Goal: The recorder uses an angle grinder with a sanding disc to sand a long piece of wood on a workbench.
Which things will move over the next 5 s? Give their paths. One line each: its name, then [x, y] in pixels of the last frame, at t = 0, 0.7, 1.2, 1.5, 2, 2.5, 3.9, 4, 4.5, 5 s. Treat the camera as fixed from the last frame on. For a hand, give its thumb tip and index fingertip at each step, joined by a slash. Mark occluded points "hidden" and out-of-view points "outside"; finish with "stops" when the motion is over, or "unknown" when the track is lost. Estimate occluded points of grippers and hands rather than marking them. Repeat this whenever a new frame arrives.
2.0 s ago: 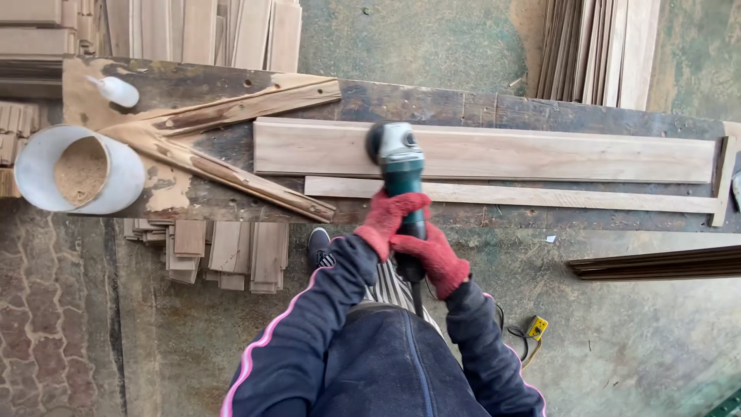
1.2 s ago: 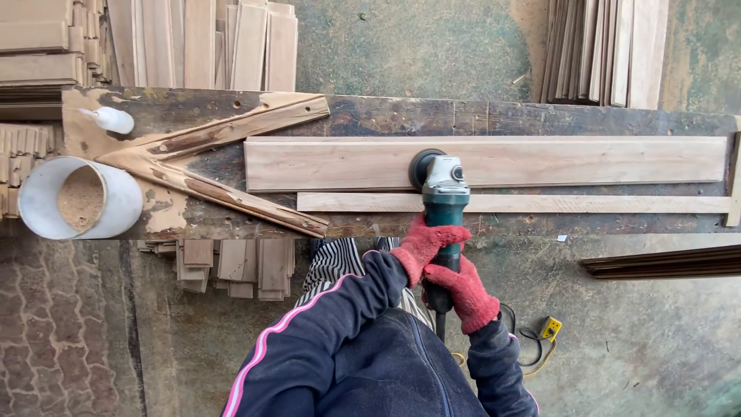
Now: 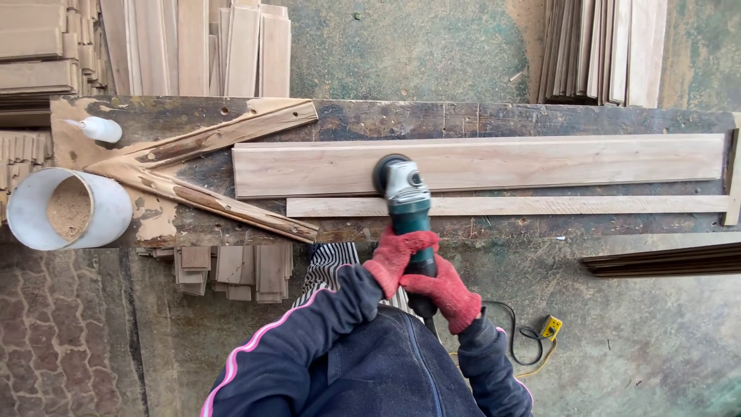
teal angle grinder with sanding disc: [409, 217] [435, 212] [362, 206] [438, 202] [345, 193] [310, 190] [321, 183] [344, 185] [345, 188] [422, 196]
left hand: [442, 238]/[427, 225] [458, 238]/[445, 223] [395, 223]/[387, 216] [463, 226]/[450, 209] [373, 206]/[363, 196] [342, 197]/[335, 195] [349, 194]/[343, 188] [370, 195]/[363, 188] [374, 196]/[366, 191] [447, 213]/[434, 200]
right hand: [400, 282]/[411, 270] [413, 277]/[422, 268] [360, 274]/[375, 257] [416, 265]/[425, 259] [341, 255]/[355, 246] [312, 252]/[329, 239] [321, 243]/[337, 234] [337, 244]/[353, 238] [346, 247]/[360, 237] [406, 253]/[416, 249]

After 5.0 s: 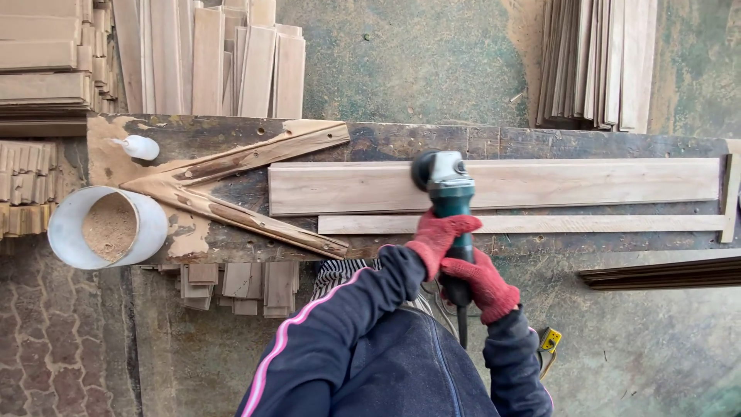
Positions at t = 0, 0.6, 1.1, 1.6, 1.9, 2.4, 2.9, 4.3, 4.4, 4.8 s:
teal angle grinder with sanding disc: [450, 207] [415, 212] [315, 231] [443, 216] [553, 216] [519, 215] [450, 216] [425, 223] [408, 224] [474, 230]
left hand: [476, 224]/[460, 211] [438, 231]/[424, 218] [355, 236]/[345, 234] [472, 234]/[457, 222] [579, 236]/[555, 221] [544, 233]/[524, 221] [476, 225]/[458, 222] [461, 228]/[438, 222] [449, 230]/[428, 226] [505, 244]/[484, 233]
right hand: [437, 264]/[444, 260] [402, 282]/[409, 269] [321, 294]/[333, 271] [437, 272]/[443, 260] [536, 267]/[538, 264] [513, 271]/[514, 262] [470, 278]/[468, 261] [440, 285]/[442, 269] [431, 287]/[433, 270] [474, 289]/[478, 278]

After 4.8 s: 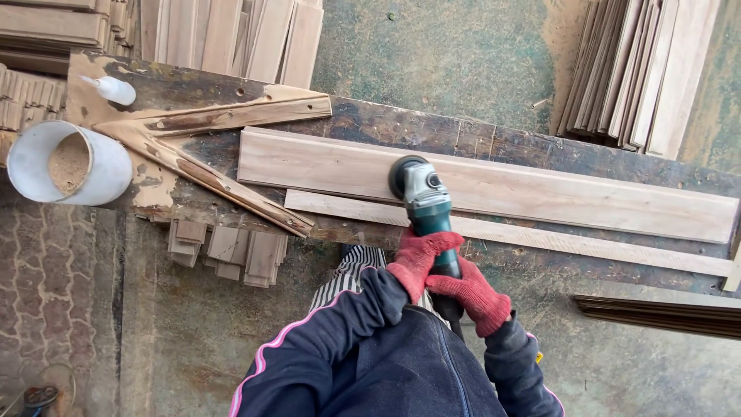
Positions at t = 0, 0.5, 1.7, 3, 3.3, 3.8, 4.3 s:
teal angle grinder with sanding disc: [430, 220] [343, 206] [469, 218] [544, 226] [489, 214] [533, 216] [667, 318]
left hand: [458, 238]/[442, 226] [378, 216]/[377, 214] [500, 241]/[481, 229] [566, 247]/[543, 230] [523, 240]/[506, 228] [551, 239]/[541, 232] [695, 368]/[671, 339]
right hand: [419, 284]/[430, 273] [351, 273]/[365, 253] [468, 275]/[473, 267] [525, 271]/[525, 268] [483, 272]/[484, 262] [521, 268]/[518, 261] [636, 366]/[598, 328]

